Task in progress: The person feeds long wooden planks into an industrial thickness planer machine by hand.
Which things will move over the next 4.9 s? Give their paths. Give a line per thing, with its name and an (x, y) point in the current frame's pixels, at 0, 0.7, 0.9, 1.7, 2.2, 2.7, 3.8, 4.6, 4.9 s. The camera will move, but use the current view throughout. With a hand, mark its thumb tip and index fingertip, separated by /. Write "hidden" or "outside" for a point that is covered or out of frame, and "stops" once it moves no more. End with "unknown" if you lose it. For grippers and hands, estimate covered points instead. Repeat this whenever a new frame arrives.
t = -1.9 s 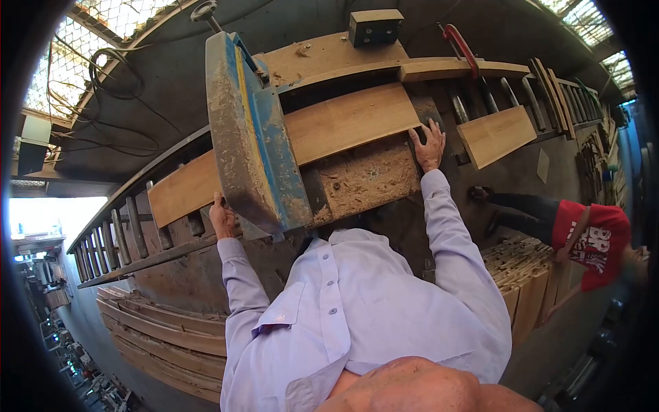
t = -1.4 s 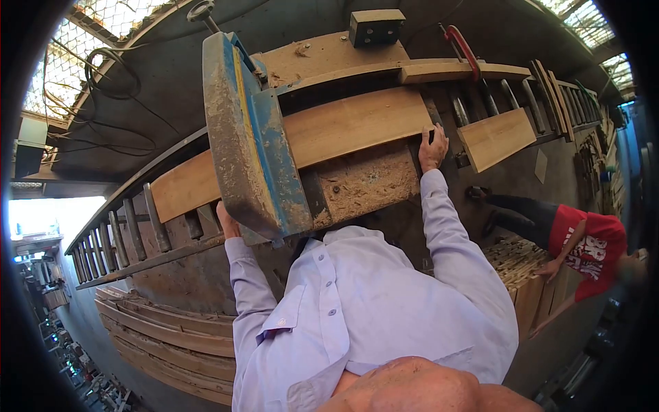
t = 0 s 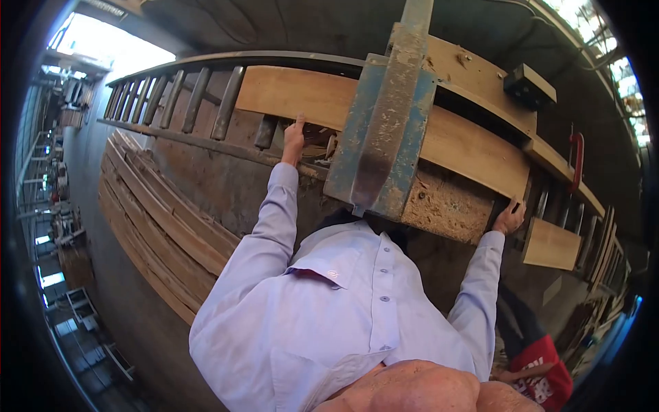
wide wooden board: (345, 105) (350, 105) (352, 105) (424, 132) (301, 97) (302, 96) (467, 148) (474, 149) (478, 152)
short wide wooden board: hidden hidden hidden hidden (507, 202) (567, 237) (566, 252) stops
left hand: (300, 115)/(309, 123) (301, 113)/(309, 124) (303, 114)/(309, 124) (305, 113)/(313, 119) (305, 114)/(313, 120) (294, 111)/(297, 110) (403, 237)/(402, 239) (426, 244)/(421, 242) (426, 245)/(420, 245)
right hand: (515, 196)/(522, 199) (516, 197)/(524, 200) (516, 197)/(523, 200) (467, 168)/(464, 164) (519, 225)/(515, 223) (550, 249)/(550, 242) (506, 188)/(500, 181) (521, 177)/(514, 174) (520, 180)/(512, 177)

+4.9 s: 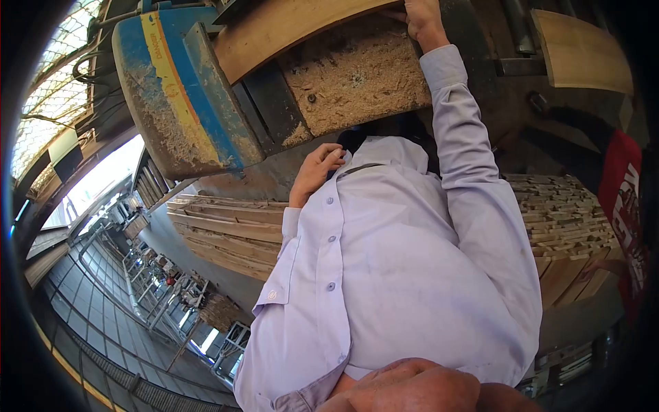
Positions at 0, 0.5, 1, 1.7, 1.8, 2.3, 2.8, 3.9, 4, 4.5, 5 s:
wide wooden board: (293, 19) (334, 21) (326, 11) (299, 18) (297, 15) (295, 10) (290, 16) (308, 1) (301, 6) stops
left hand: (338, 150)/(343, 149) (345, 137)/(350, 135) (350, 136)/(355, 134) (324, 109)/(338, 105) (310, 83)/(327, 79) (289, 39)/(303, 35) (292, 39)/(308, 40) (333, 215)/(341, 218) (340, 211)/(347, 214) (332, 215)/(339, 216) (333, 212)/(341, 214)
right hand: outside (444, 3)/(437, 5) outside (393, 2)/(390, 4) outside (389, 2)/outside (381, 0)/outside (384, 2)/outside (379, 7)/outside (374, 5)/outside (372, 9)/outside

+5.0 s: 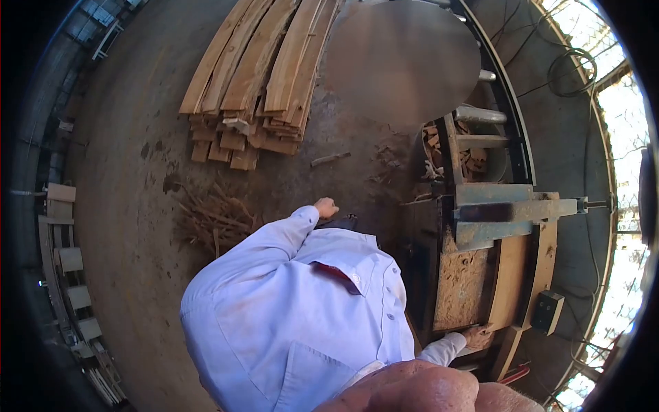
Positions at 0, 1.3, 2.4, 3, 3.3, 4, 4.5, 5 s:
wide wooden board: (510, 280) (504, 281) (481, 322) (466, 344) (466, 344) (466, 344) hidden hidden
left hand: (338, 209)/(332, 214) (349, 212)/(345, 214) (339, 220)/(334, 223) (338, 231)/(332, 227) (304, 230)/(302, 232) (256, 218)/(256, 222) (246, 168)/(245, 173) (261, 112)/(255, 115)
right hand: (493, 323)/(492, 331) (486, 307)/(482, 298) (463, 353)/(463, 349) (487, 338)/(462, 298) outside/(323, 386) (253, 155)/(263, 142) (371, 203)/(370, 209) (333, 151)/(338, 152)

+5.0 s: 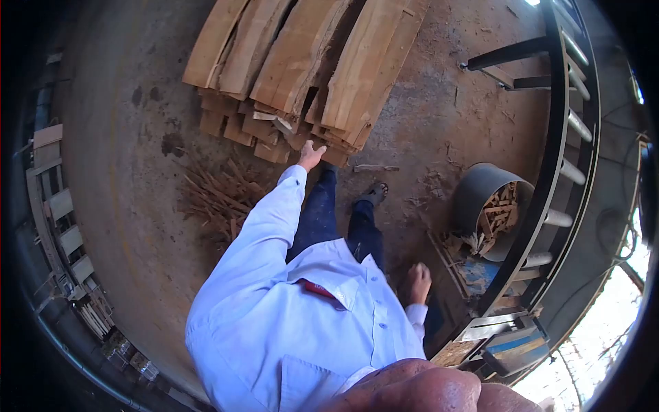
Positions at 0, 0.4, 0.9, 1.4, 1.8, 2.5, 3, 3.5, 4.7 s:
long wooden plank: (366, 57) (374, 52) (384, 34) (403, 19) (421, 84) (420, 147) (431, 108) (427, 131) (492, 237)
left hand: (325, 148)/(312, 141) (337, 115)/(324, 108) (336, 114)/(328, 112) (345, 157)/(343, 157) (359, 282)/(359, 277) (398, 187)/(400, 188) (428, 95)/(428, 99) (420, 144)/(419, 141) (484, 290)/(484, 282)
right hand: (415, 269)/(418, 264) (366, 301)/(363, 304) (369, 279)/(368, 280) (367, 220)/(368, 214) (391, 284)/(384, 268) (379, 338)/(380, 329) (395, 365)/(393, 350) (382, 373)/(379, 369) (384, 389)/(375, 384)

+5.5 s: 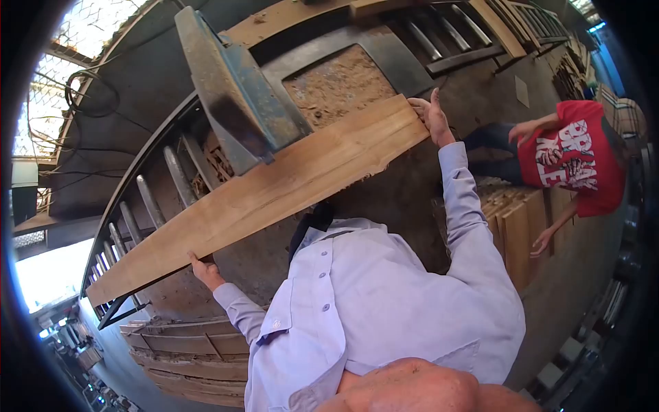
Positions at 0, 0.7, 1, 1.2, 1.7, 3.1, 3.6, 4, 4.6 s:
long wooden plank: (257, 199) (199, 147) (168, 184) (158, 198) (158, 189) (193, 125) (196, 127) (193, 123) (179, 149)
left hand: (187, 253)/(190, 248) (184, 189)/(192, 195) (197, 192)/(198, 196) (181, 191)/(190, 194) (174, 188)/(182, 189) (183, 177)/(186, 171) (182, 172)/(184, 174) (175, 167)/(181, 166) (180, 173)/(186, 177)
right hand: (435, 89)/(407, 99) (370, 19)/(374, 22) (368, 53)/(373, 45) (368, 47)/(384, 43) (353, 41)/(369, 36) stops

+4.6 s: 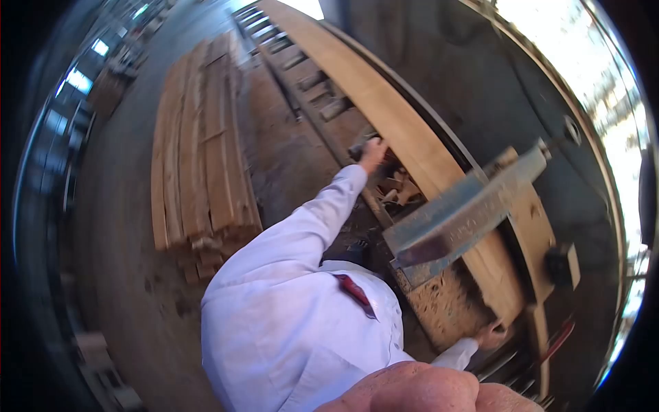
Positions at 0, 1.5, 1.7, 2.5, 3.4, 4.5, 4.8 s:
long wooden plank: (412, 142) (435, 169) (431, 165) (406, 134) (409, 133) (436, 158) (437, 158)
short rough-edged wooden board: hidden hidden hidden (490, 365) (497, 383) stops
left hand: (388, 139)/(383, 144) (395, 140)/(393, 149) (392, 140)/(391, 147) (393, 139)/(392, 145) (408, 157)/(406, 160) (410, 161)/(407, 168) (415, 166)/(413, 171)
right hand: (501, 317)/(506, 329) (487, 303)/(485, 303) (487, 288)/(484, 284) (486, 382)/(483, 381) (492, 335)/(500, 345) (499, 323)/(506, 337) (500, 326)/(506, 336)

